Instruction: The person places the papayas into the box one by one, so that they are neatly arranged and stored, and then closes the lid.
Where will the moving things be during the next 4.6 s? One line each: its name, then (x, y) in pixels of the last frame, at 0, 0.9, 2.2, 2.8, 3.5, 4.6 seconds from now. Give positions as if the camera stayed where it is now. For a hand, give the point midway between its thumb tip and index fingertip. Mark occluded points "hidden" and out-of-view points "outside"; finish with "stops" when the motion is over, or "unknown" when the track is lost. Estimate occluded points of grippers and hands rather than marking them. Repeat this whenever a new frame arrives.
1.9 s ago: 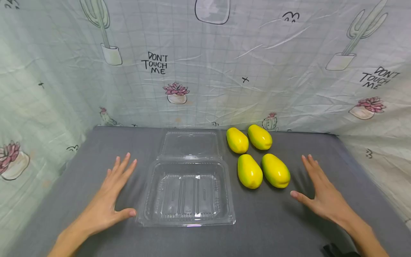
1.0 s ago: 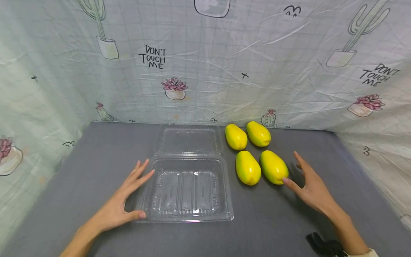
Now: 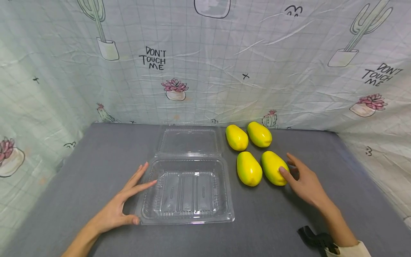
yellow-green papaya: (275, 168) (276, 170) (256, 151) (230, 151) (205, 154) (177, 162)
right hand: (284, 162) (281, 169) (262, 155) (235, 156) (210, 159) (182, 167)

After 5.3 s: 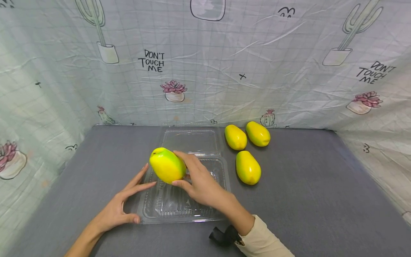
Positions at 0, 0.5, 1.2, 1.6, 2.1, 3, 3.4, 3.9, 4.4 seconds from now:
yellow-green papaya: (168, 166) (167, 169) (167, 174) stops

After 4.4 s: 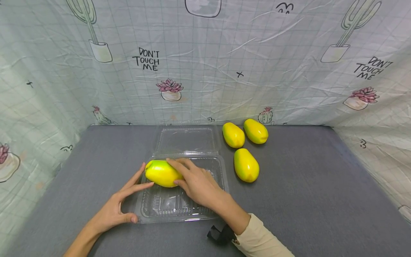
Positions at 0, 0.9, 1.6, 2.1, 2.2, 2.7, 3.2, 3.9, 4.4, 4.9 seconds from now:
right hand: (168, 171) (186, 163) (222, 152) (243, 148) (247, 147) (251, 151) (246, 155) (242, 157) (242, 160) (242, 163)

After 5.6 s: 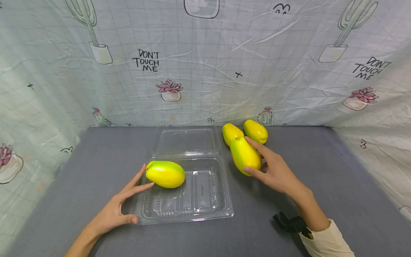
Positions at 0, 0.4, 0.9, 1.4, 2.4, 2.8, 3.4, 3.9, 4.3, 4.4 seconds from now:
yellow-green papaya: (245, 156) (234, 150) (219, 147) (211, 152) (200, 165) (199, 167) (199, 170) stops
right hand: (245, 155) (235, 152) (219, 150) (210, 155) (197, 168) (196, 170) (195, 173) stops

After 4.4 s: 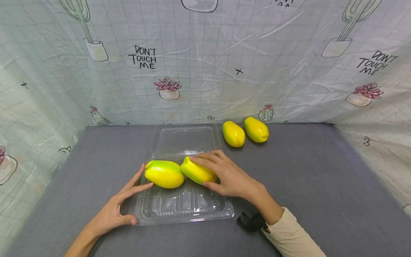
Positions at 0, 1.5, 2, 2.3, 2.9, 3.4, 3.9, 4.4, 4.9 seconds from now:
right hand: (195, 173) (204, 158) (222, 141) (234, 132) (249, 126) (255, 124) (256, 123) (254, 127) (258, 125)

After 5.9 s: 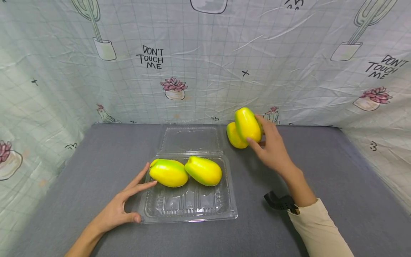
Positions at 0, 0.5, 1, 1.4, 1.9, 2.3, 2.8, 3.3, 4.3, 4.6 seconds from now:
yellow-green papaya: (248, 126) (232, 132) (212, 144) (197, 154) (184, 163) (172, 176) (165, 191) (165, 195) (166, 201) (166, 201)
right hand: (251, 128) (234, 136) (216, 149) (203, 159) (189, 169) (177, 180) (171, 194) (169, 197) (169, 201) (170, 201)

